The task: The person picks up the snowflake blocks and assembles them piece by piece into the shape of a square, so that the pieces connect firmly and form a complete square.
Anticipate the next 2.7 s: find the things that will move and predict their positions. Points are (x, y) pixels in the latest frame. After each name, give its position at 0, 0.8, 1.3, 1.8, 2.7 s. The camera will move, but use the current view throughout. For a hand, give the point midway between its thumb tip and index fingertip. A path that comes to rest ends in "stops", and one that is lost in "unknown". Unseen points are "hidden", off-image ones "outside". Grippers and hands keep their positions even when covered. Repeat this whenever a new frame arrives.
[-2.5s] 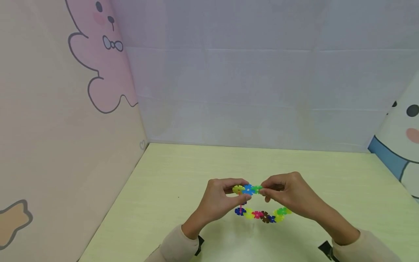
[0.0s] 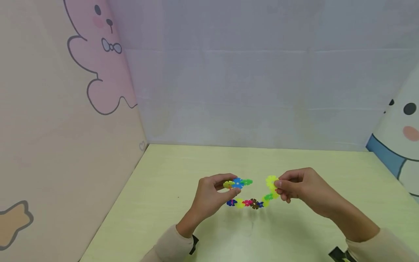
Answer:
yellow snowflake block: (272, 182) (261, 185) (260, 187) stops
right hand: (275, 187) (263, 189) (261, 190) (264, 185) (278, 191)

